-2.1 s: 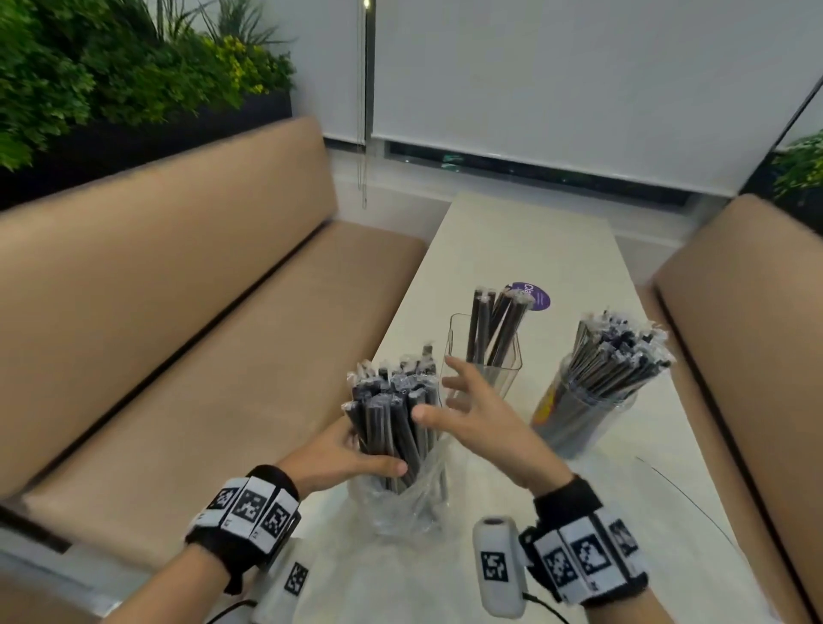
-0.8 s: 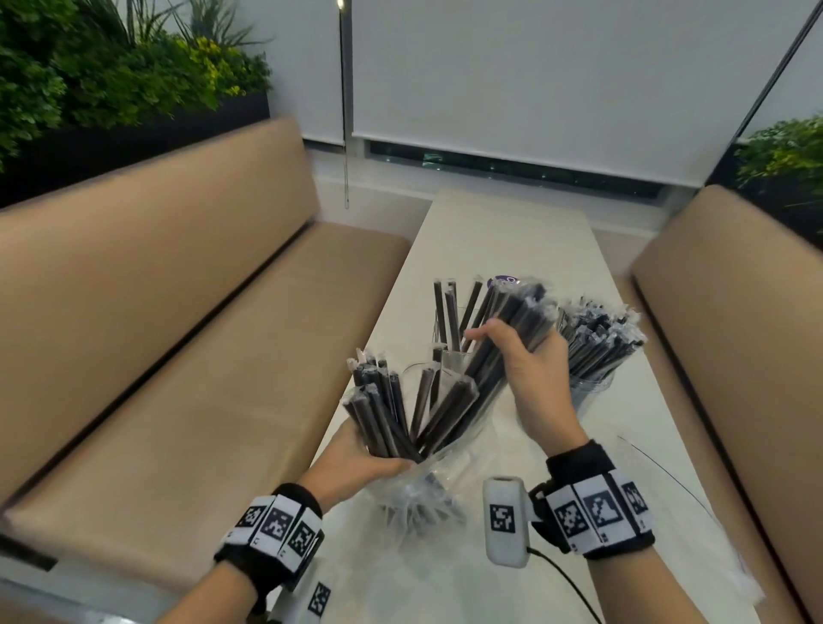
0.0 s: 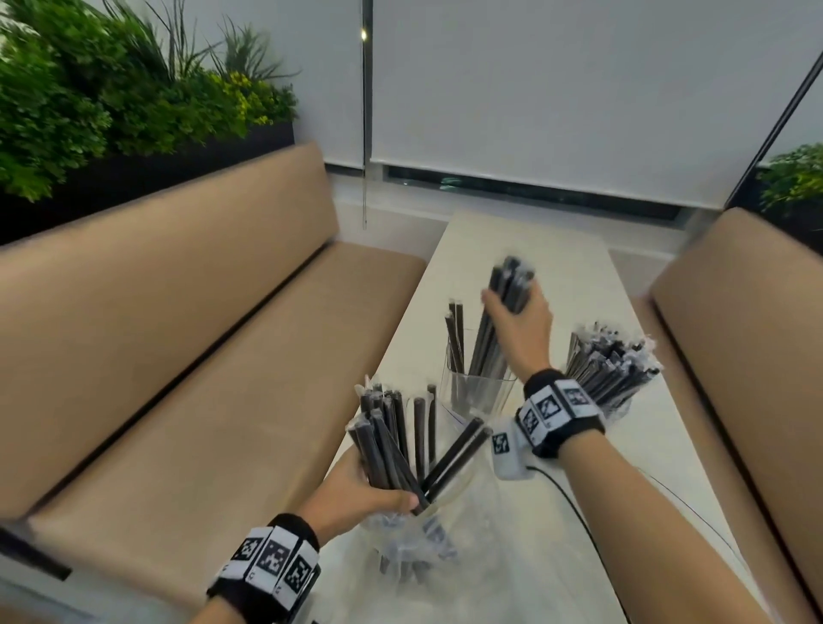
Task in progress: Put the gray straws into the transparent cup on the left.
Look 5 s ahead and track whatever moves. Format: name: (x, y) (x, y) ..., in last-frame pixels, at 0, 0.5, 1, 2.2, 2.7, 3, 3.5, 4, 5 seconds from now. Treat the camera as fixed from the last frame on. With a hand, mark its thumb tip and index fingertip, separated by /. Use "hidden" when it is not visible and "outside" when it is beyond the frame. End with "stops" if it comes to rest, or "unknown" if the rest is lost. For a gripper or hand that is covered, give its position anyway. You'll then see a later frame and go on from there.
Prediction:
first bunch of gray wrapped straws: (498, 324) (485, 356) (485, 356) hidden hidden hidden hidden hidden hidden
second bunch of gray wrapped straws: (405, 457) (406, 455) (415, 455) (535, 347) (512, 287) (542, 282) (528, 253) (496, 278) (472, 348)
small bunch of gray wrapped straws: hidden hidden hidden (388, 460) (384, 457) (381, 457) (384, 458) (382, 463) (424, 465)
clear plastic straw bag: (431, 528) (427, 530) (420, 543) (434, 535) (432, 520) (430, 518) (431, 518) (431, 524) (425, 550)
left hand: (413, 502)/(404, 457) (417, 499)/(402, 444) (419, 516)/(425, 465) (409, 487)/(418, 441) (404, 487)/(412, 438) (402, 485)/(409, 438) (406, 485)/(413, 437) (404, 489)/(411, 442) (442, 481)/(448, 458)
right hand: (484, 295)/(498, 283) (516, 287)/(535, 267) (400, 458)/(413, 406) (541, 279)/(541, 285) (504, 243)/(522, 230) (546, 233)/(571, 224) (529, 196)/(559, 186) (487, 231)/(512, 218) (386, 443)/(410, 424)

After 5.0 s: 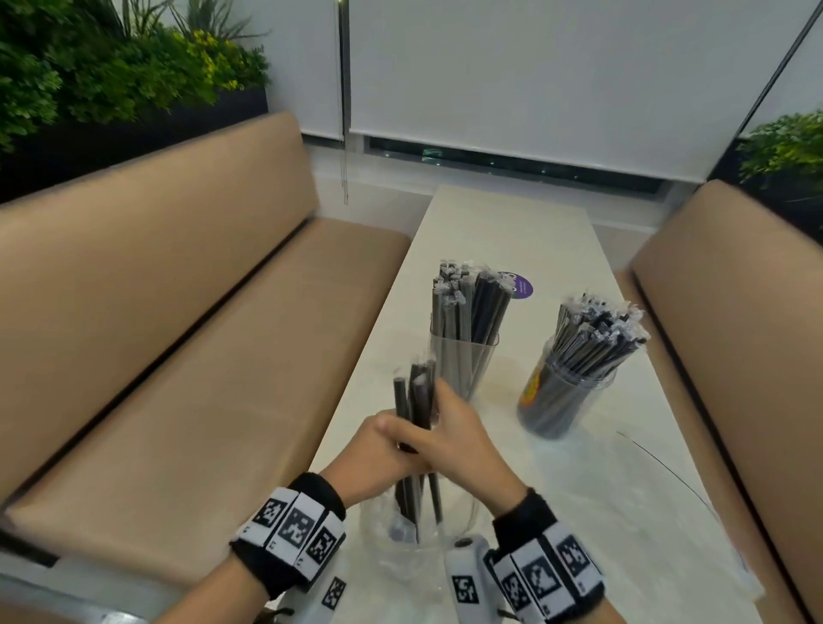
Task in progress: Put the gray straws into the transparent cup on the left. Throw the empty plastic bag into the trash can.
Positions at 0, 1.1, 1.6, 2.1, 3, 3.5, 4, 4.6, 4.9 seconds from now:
clear plastic straw bag: (418, 521) (476, 491) stops
clear plastic zip bag: (649, 515) (649, 515) (649, 515) (649, 515) (649, 515) (649, 515) (649, 515) (649, 515) (690, 554)

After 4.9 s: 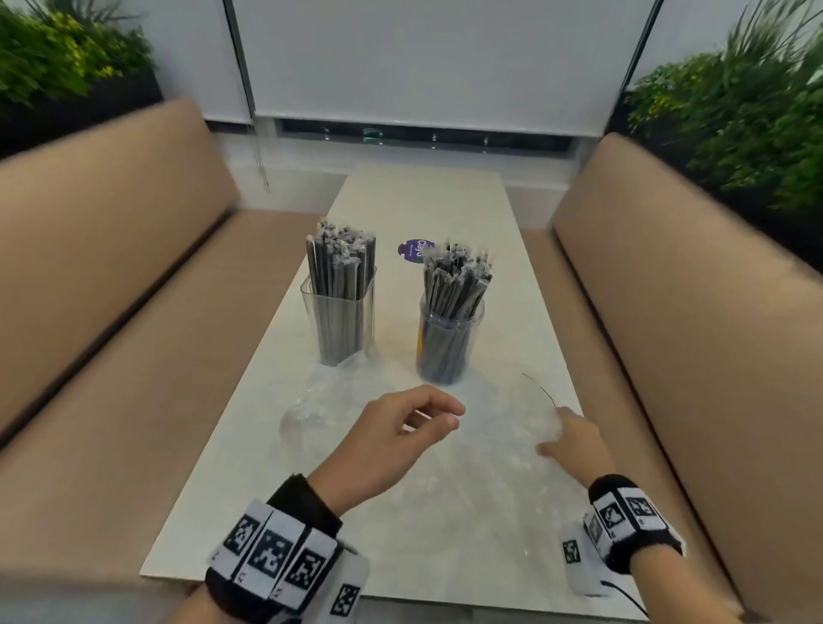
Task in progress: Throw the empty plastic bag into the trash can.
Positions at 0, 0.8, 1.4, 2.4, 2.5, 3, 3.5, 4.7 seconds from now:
clear plastic straw bag: (360, 431) (406, 376) (351, 435) (358, 441) (372, 429) (371, 412) (347, 457) hidden
clear plastic zip bag: (514, 450) (446, 355) (329, 427) (304, 451) (334, 445) (402, 452) (361, 493) hidden
left hand: (454, 417)/(466, 414) (328, 261)/(352, 289) (332, 442)/(317, 377) (355, 407)/(369, 393) (357, 425)/(367, 393) (369, 417)/(344, 417) (322, 428)/(313, 423) unknown
right hand: (535, 450)/(554, 415) (450, 360)/(533, 249) (414, 433)/(439, 408) (343, 465)/(349, 387) (358, 461)/(364, 399) (398, 464)/(427, 394) (366, 451)/(342, 425) unknown

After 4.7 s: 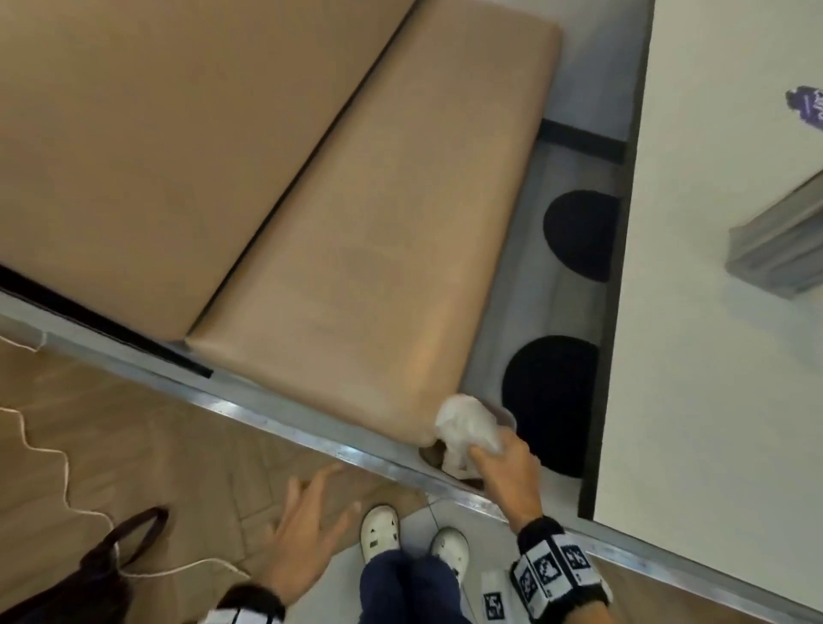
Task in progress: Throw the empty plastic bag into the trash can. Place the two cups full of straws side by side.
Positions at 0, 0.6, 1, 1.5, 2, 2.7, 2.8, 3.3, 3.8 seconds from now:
square transparent cup: (778, 244) (778, 244) (778, 244) (778, 244) (778, 244) (806, 240) (807, 228) outside outside

